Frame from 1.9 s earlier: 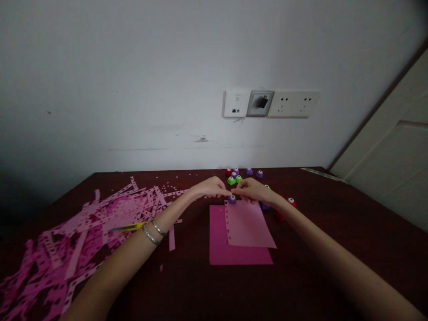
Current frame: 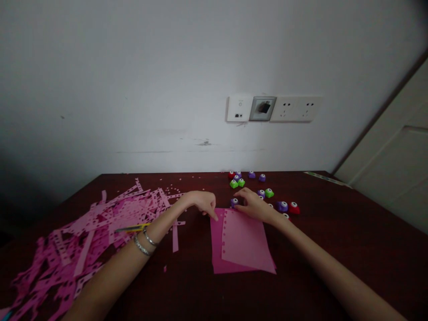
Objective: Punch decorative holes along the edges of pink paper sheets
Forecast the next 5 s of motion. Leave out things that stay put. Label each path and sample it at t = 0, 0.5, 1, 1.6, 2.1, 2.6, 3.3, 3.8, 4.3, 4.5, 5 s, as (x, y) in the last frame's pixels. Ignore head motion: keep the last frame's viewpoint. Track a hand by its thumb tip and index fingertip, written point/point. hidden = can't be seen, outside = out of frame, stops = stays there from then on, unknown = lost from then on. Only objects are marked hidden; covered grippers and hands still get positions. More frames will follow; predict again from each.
purple craft punch: (234, 203) (238, 198) (297, 206) (305, 220) stops
green craft punch: (234, 185) (234, 185) (234, 185) (234, 185) (234, 185) (234, 185) (235, 185) (235, 185) (234, 185) (235, 185) (232, 195)
left hand: (217, 221)/(207, 217) (215, 227)/(204, 218) (218, 226)/(206, 218) (220, 216)/(210, 214) (221, 196)/(220, 195) (229, 185)/(231, 180) (234, 190)/(235, 183) (232, 188)/(235, 185) (232, 187)/(234, 185) (233, 188)/(234, 186) (229, 198)/(229, 197)
right hand: (237, 205)/(234, 198) (239, 201)/(238, 197) (296, 210)/(295, 205) (301, 218)/(303, 216) (249, 232)/(251, 236) (249, 232)/(250, 235) (249, 232)/(250, 235) (243, 192)/(243, 193) (236, 188)/(237, 190) (237, 189)/(238, 190) (234, 198)/(233, 196)

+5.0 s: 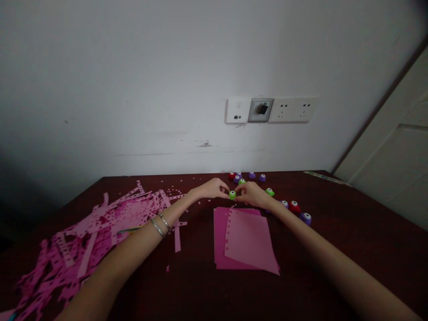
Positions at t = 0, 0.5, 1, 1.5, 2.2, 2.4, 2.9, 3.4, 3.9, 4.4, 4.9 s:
light pink paper sheet: (249, 239) (249, 239) (249, 239) (250, 240) (242, 236) (242, 235) (242, 232) (241, 229) stops
left hand: (230, 198)/(230, 197) (230, 206)/(228, 204) (227, 204)/(225, 202) (229, 212)/(227, 213) (225, 208)/(223, 209) (224, 208)/(222, 209) (223, 207)/(221, 208) (223, 204)/(220, 206) (222, 202)/(219, 203) (233, 193)/(223, 198) (236, 202)/(225, 204)
right hand: (235, 198)/(234, 196) (236, 205)/(233, 202) (245, 206)/(246, 203) (260, 220)/(257, 215) (250, 210)/(249, 216) (249, 209)/(248, 215) (248, 207)/(246, 211) (247, 204)/(245, 208) (246, 201)/(245, 204) (231, 197)/(242, 204) (234, 202)/(239, 204)

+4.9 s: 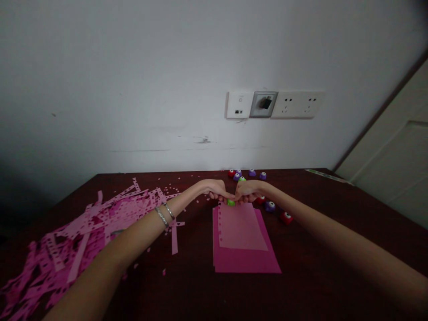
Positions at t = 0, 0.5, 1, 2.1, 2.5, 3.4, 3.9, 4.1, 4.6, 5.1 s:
green craft punch: (231, 202) (230, 203) (231, 202) (231, 202) (231, 202) (230, 202) (289, 185) (301, 197) stops
left hand: (236, 202)/(224, 203) (237, 200)/(224, 204) (233, 199)/(222, 202) (221, 204)/(221, 205) (220, 210)/(219, 210) (218, 210)/(217, 209) (219, 210)/(216, 210) (221, 209)/(216, 209) (218, 193)/(217, 195) (229, 174)/(229, 170)
right hand: (233, 202)/(239, 204) (233, 202)/(238, 202) (234, 197)/(238, 203) (250, 202)/(242, 200) (250, 205)/(241, 204) (234, 205)/(230, 199) (287, 189)/(288, 185) (300, 199)/(299, 196) (302, 188)/(299, 186) (281, 197)/(280, 196)

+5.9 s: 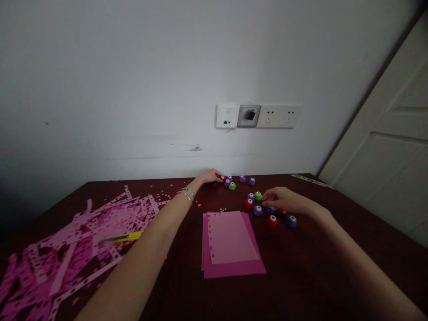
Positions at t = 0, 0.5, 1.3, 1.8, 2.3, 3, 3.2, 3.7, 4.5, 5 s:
red craft punch: (223, 179) (222, 187) (220, 202) (222, 206) stops
right hand: (264, 204)/(263, 204) (263, 201)/(263, 203) (247, 209)/(245, 210) (246, 212)/(243, 215) (240, 214)/(236, 214) (240, 216)/(236, 216) (240, 216)/(236, 215) (236, 213)/(233, 213) stops

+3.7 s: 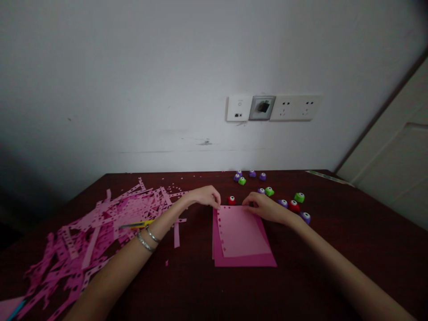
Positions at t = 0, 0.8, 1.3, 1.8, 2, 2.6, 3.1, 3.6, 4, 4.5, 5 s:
light pink paper sheet: (241, 231) (238, 230) (238, 229) (237, 228) (237, 225) stops
left hand: (220, 209)/(219, 208) (219, 207)/(217, 208) (217, 207)/(215, 210) (217, 206)/(215, 209) (217, 205)/(214, 208) (217, 203)/(215, 206) (219, 202)/(213, 205) (227, 187)/(217, 194) (233, 188)/(224, 195) (238, 196)/(227, 201) (236, 198)/(224, 201)
right hand: (245, 207)/(243, 207) (244, 205)/(243, 208) (244, 204)/(241, 207) (243, 202)/(240, 205) (244, 201)/(238, 198) (244, 199)/(239, 192) (243, 198)/(240, 193) (233, 190)/(243, 203) (226, 195)/(238, 207) (228, 198)/(239, 206) (229, 200)/(238, 206)

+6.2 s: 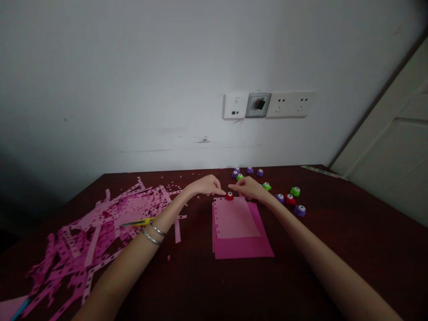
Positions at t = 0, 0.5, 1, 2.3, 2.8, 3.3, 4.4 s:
left hand: (227, 194)/(220, 196) (220, 201)/(218, 201) (219, 205)/(219, 202) (219, 205)/(218, 202) (224, 188)/(217, 193) (234, 192)/(225, 197) (234, 200)/(226, 202)
right hand: (230, 188)/(238, 195) (233, 200)/(229, 193) (231, 199)/(229, 196) (234, 200)/(230, 197) (233, 190)/(239, 199) (231, 196)/(238, 199) (233, 194)/(237, 197)

